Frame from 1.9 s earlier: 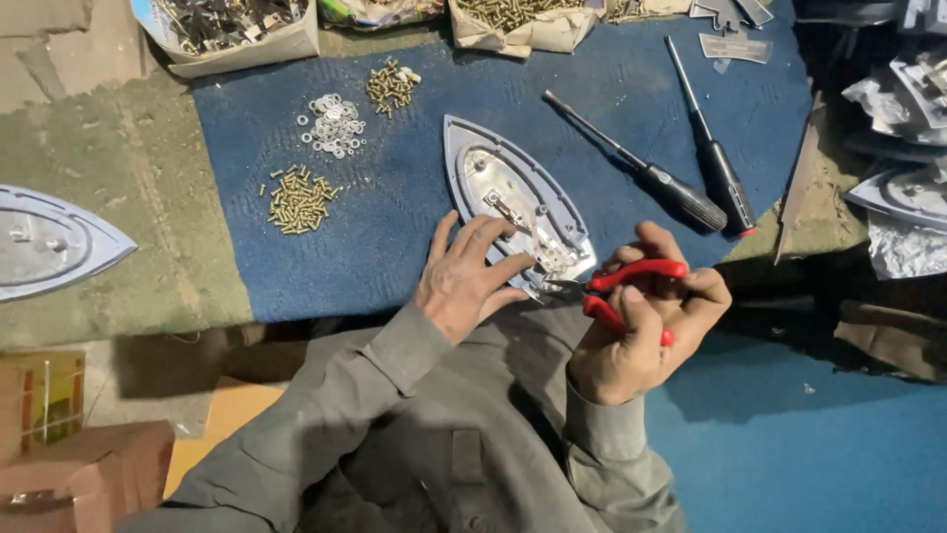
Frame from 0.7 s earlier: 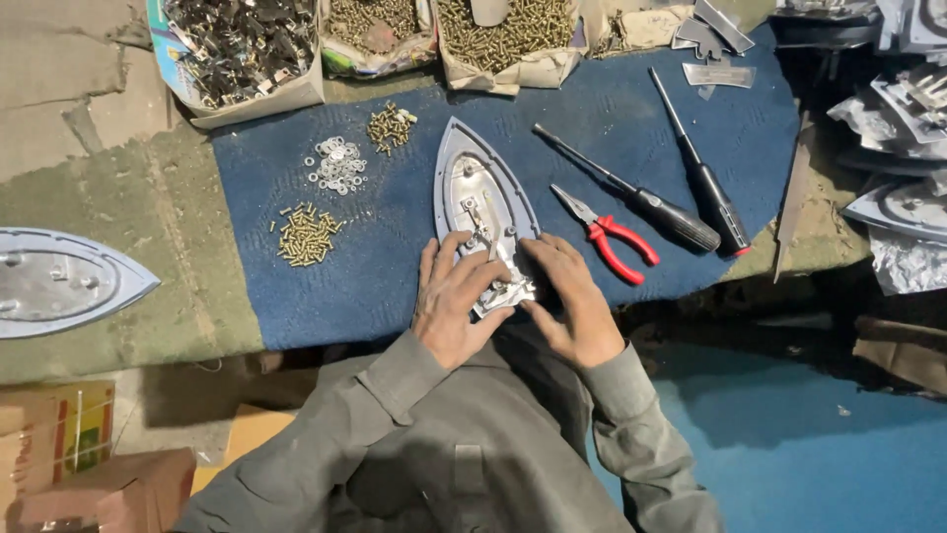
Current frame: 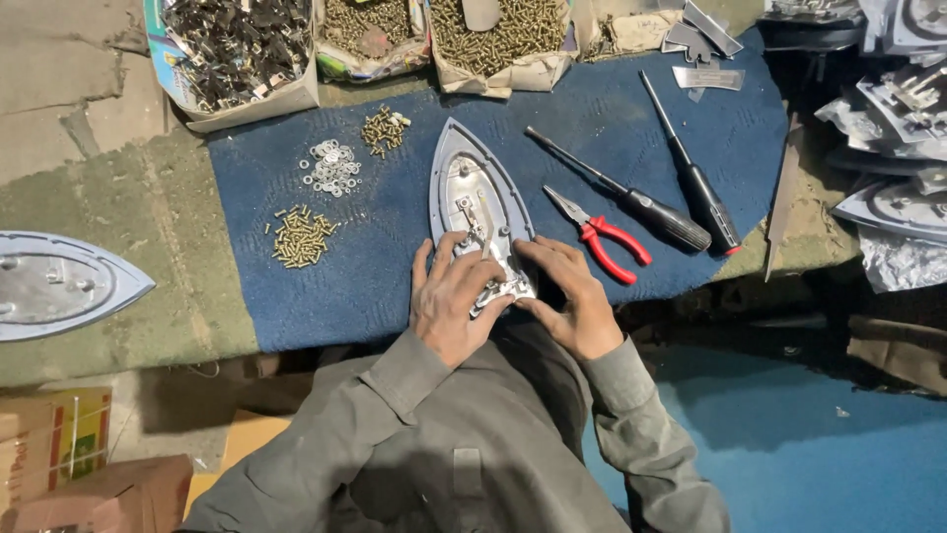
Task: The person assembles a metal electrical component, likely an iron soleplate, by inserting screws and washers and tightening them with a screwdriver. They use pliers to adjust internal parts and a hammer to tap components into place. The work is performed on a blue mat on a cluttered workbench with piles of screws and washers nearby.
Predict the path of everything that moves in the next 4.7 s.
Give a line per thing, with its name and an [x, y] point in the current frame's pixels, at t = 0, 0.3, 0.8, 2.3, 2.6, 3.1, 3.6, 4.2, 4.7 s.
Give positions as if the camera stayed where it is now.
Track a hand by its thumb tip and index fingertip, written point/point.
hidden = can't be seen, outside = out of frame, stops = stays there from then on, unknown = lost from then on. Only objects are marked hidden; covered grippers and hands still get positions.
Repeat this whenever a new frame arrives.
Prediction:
red-handled pliers: [592, 230] [587, 237] [539, 373] [601, 245] [594, 227] stops
iron soleplate with blue-gray rim: [478, 212] [480, 217] [486, 218] stops
left hand: [513, 298]/[502, 280] [504, 305]/[490, 256] [496, 332]/[505, 227] [474, 322]/[490, 202] [483, 317]/[499, 217] [495, 298]/[500, 213] [499, 298]/[489, 230] [522, 293]/[500, 293] [510, 310]/[508, 290]
right hand: [513, 297]/[522, 246] [583, 255]/[605, 216] [535, 365]/[510, 350] [588, 268]/[607, 230] [611, 144]/[618, 123] outside [580, 203]/[580, 190] [523, 301]/[523, 296] [521, 300]/[525, 304]

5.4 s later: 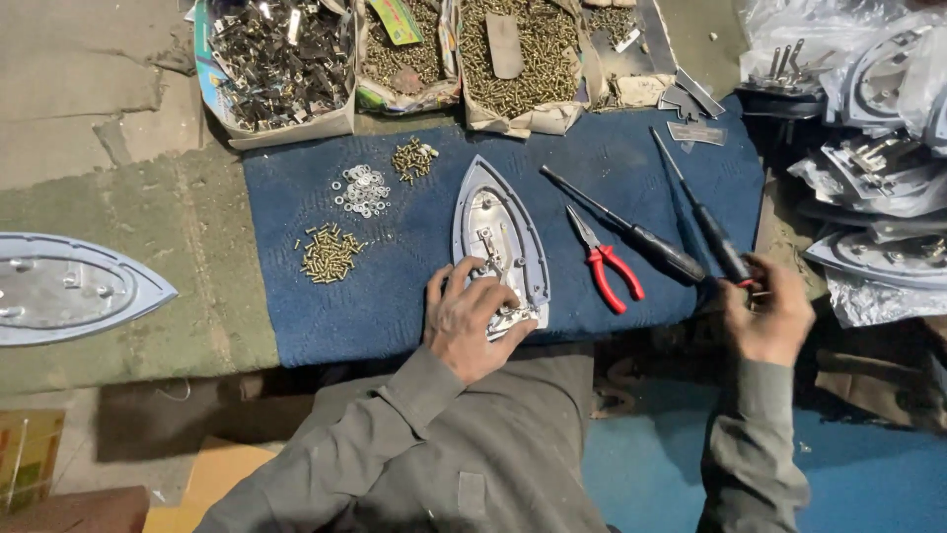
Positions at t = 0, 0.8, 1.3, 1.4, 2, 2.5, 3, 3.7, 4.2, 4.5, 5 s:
black screwdriver with red cap: [710, 227] [676, 371] [639, 304] [665, 306] [709, 337] [717, 351] [647, 339] [653, 316] [636, 317] [644, 299] [625, 295]
left hand: [534, 321]/[511, 311] [537, 331]/[516, 256] [531, 332]/[519, 262] [527, 332]/[516, 281] [527, 328]/[515, 313] [531, 326]/[514, 311] [543, 322]/[523, 309] [523, 323]/[510, 276] [528, 322]/[511, 300] [527, 328]/[506, 280] [528, 327]/[511, 288]
right hand: [735, 281]/[758, 256] [596, 352]/[643, 339] [554, 304]/[591, 296] [562, 301]/[611, 273] [636, 328]/[646, 275] [653, 339]/[646, 268] [630, 341]/[625, 288] [732, 355]/[692, 338] [711, 277]/[698, 279] [726, 252]/[684, 258] [719, 309]/[664, 349]

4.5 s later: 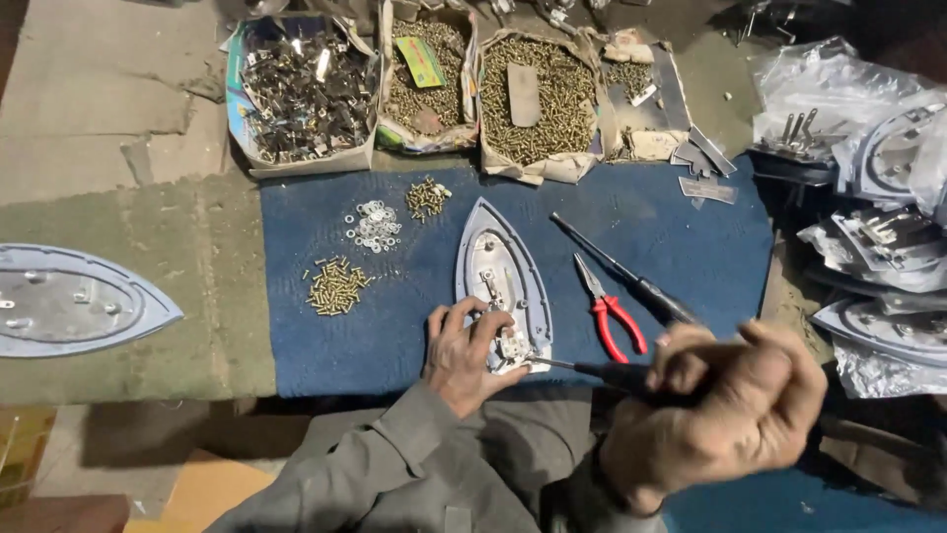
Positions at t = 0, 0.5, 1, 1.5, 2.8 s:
black screwdriver with red cap: [639, 381] [621, 375] [615, 387] [633, 368] [651, 381]
right hand: [722, 339]/[681, 336] [712, 401]/[658, 427] [715, 382]/[678, 383] [651, 377]/[670, 324] [656, 405]/[669, 345]

